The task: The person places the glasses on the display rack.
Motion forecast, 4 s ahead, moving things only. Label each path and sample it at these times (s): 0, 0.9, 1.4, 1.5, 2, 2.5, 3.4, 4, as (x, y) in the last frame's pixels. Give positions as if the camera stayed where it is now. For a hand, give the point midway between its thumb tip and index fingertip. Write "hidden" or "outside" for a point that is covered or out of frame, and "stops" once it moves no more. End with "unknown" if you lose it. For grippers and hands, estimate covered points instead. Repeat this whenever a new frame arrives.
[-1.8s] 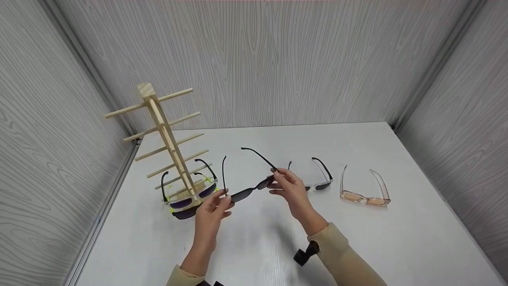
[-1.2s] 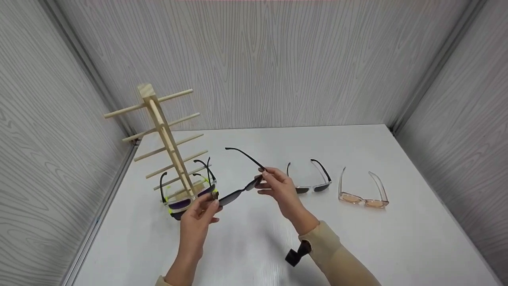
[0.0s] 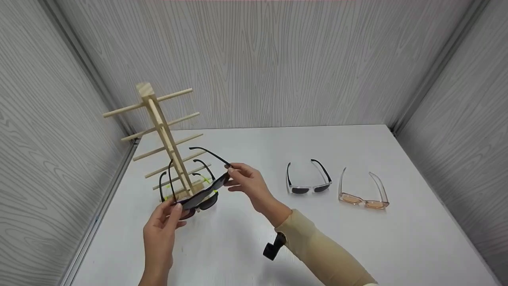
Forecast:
black-framed sunglasses: (206, 191) (191, 189) (186, 186) stops
left hand: (176, 195) (158, 193) (152, 189) (152, 189) (153, 188) (151, 193) (176, 206) (197, 206)
right hand: (224, 166) (210, 165) (205, 165) (205, 165) (206, 167) (212, 172) (231, 182) (245, 186)

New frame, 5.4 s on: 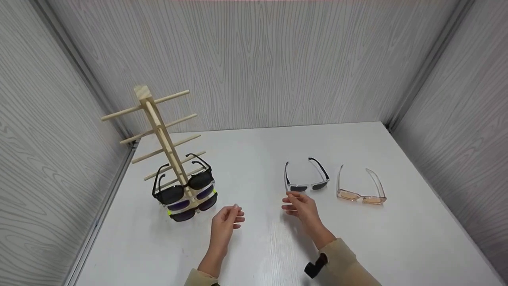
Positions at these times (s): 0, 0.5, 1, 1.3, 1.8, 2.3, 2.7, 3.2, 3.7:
left hand: (236, 203) (243, 201) (253, 197) (258, 195) (268, 192) (277, 188) (281, 183) (283, 184) (286, 182)
right hand: (284, 190) (300, 190) (315, 188) (319, 187) (326, 183) (326, 179) (325, 177) (324, 174) (324, 172)

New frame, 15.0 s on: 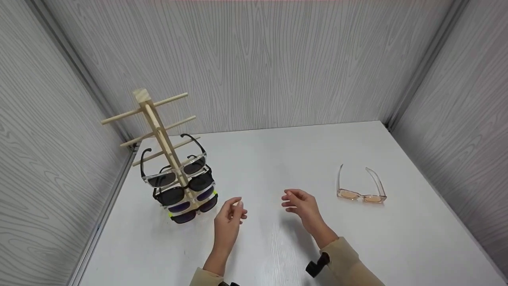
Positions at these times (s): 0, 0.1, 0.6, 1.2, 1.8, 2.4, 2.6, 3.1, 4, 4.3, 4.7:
left hand: (239, 197) (245, 197) (259, 195) (277, 195) (294, 195) (309, 193) (314, 191) (322, 188) (330, 186) (332, 184) (335, 183)
right hand: (283, 188) (287, 189) (310, 194) (336, 197) (359, 199) (374, 196) (379, 197) (382, 194) stops

